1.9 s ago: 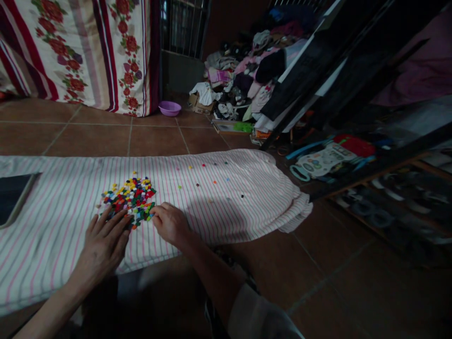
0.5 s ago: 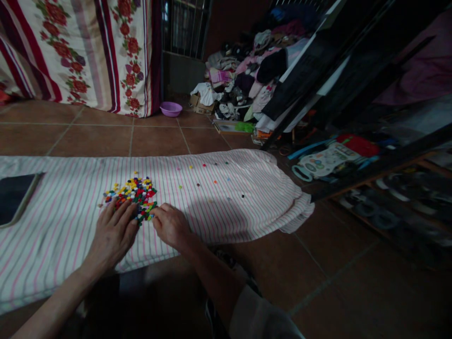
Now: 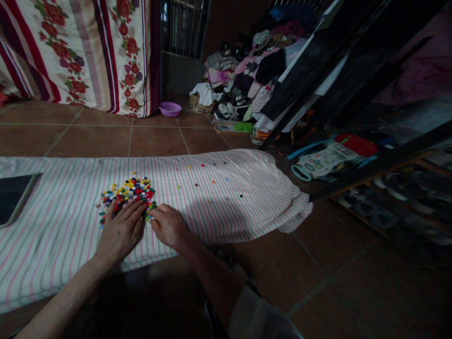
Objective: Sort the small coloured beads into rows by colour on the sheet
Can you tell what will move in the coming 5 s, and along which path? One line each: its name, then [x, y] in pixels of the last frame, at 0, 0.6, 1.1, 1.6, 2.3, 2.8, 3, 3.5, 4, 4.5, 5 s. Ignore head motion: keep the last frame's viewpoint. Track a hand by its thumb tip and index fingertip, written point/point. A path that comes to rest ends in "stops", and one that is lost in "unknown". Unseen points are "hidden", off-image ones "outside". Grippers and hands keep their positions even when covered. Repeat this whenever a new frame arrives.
left hand: [143, 220]/[150, 206] [131, 228]/[137, 213] [124, 224]/[129, 209] [139, 214]/[142, 203] [142, 227]/[146, 214] [128, 233]/[135, 216] [125, 233]/[132, 217] [121, 231]/[126, 216] stops
right hand: [151, 220]/[147, 216] [151, 220]/[146, 214] [152, 218]/[147, 214] [152, 218]/[147, 214] [152, 217]/[148, 214] [155, 213]/[149, 212] [158, 210]/[152, 209] [157, 206]/[151, 201] [161, 200]/[155, 198] [155, 200]/[149, 199] [148, 201]/[144, 199]

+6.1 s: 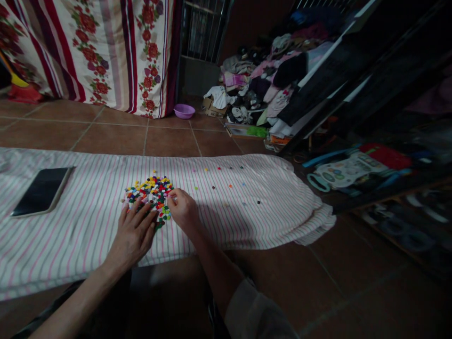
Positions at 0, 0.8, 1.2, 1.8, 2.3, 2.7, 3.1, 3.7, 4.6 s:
small pink bead: [170, 195] [235, 184] [255, 181] [255, 181] [253, 180] [228, 168] [195, 166] [190, 168] [192, 169]
left hand: [152, 226]/[158, 212] [166, 223]/[167, 213] [166, 224]/[168, 213] [166, 225]/[168, 214] [165, 225]/[169, 213] stops

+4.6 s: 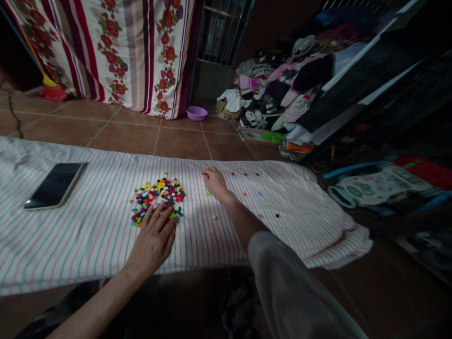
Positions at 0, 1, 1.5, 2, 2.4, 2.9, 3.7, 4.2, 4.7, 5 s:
small orange bead: hidden hidden hidden hidden hidden hidden [157, 190] [212, 185] [256, 194] [245, 195]
left hand: [174, 229]/[179, 220] [166, 226]/[168, 216] [155, 225]/[156, 213] stops
right hand: [207, 176]/[200, 175] [168, 192]/[164, 193] [167, 192]/[164, 194] [165, 194]/[161, 195] [154, 196]/[152, 198] [153, 196]/[151, 198] [162, 191]/[157, 190] [215, 189]/[211, 186] [258, 196]/[255, 193] [249, 198]/[245, 196]

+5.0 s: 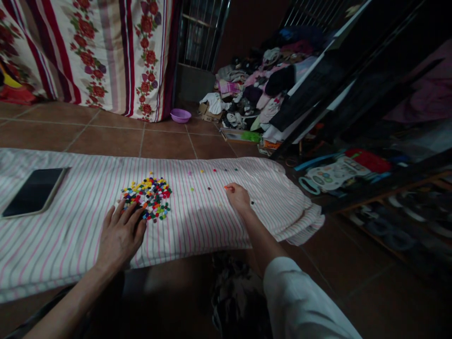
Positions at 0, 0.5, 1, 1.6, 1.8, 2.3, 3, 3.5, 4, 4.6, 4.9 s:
small orange bead: hidden hidden hidden hidden hidden hidden [161, 205] [169, 208] [171, 215] stops
left hand: [145, 221]/[143, 210] [145, 222]/[144, 210] [145, 221]/[143, 210] [142, 221]/[143, 211] [141, 221]/[141, 212] [142, 222]/[142, 211] [139, 220]/[138, 209] [132, 221]/[125, 204] [131, 220]/[128, 204] [128, 221]/[128, 205] [128, 222]/[128, 208]
right hand: [230, 190]/[226, 189] [226, 189]/[223, 187] [212, 189]/[208, 185] [164, 207]/[158, 208] [162, 204]/[157, 207] [160, 203]/[157, 203] [167, 207]/[164, 207] [175, 211]/[169, 209] [174, 217]/[168, 215] [172, 220]/[166, 218] [171, 221]/[166, 218]

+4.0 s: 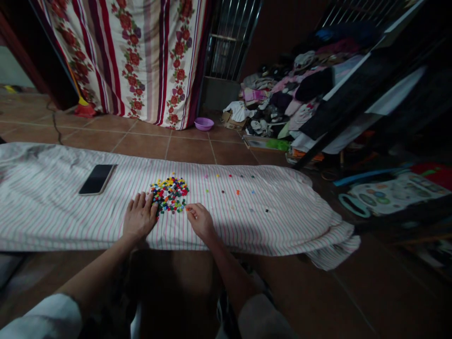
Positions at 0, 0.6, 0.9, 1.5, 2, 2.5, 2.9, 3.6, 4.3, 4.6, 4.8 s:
small orange bead: [187, 209] [187, 211] [186, 210] [192, 206] [241, 192] [239, 192] stops
right hand: [190, 212]/[185, 210] [188, 215]/[183, 212] [187, 215]/[183, 212] [195, 209]/[191, 206] [243, 194]/[241, 192] [243, 197]/[238, 192] [241, 195]/[237, 192] [177, 216]/[174, 214] [175, 216]/[173, 215] [174, 219]/[173, 219] [176, 220]/[175, 220]

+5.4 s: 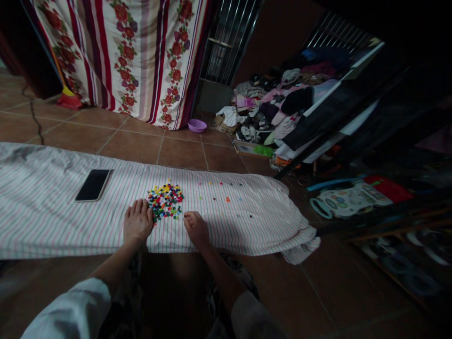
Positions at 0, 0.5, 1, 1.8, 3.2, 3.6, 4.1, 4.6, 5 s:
small dark brown bead: [185, 217] [213, 200] [214, 199] [214, 197] hidden [214, 199] stops
right hand: [187, 219]/[183, 217] [215, 203]/[213, 198] [216, 202]/[213, 198] [216, 200]/[212, 197] [204, 203]/[200, 199] [185, 214]/[181, 211] stops

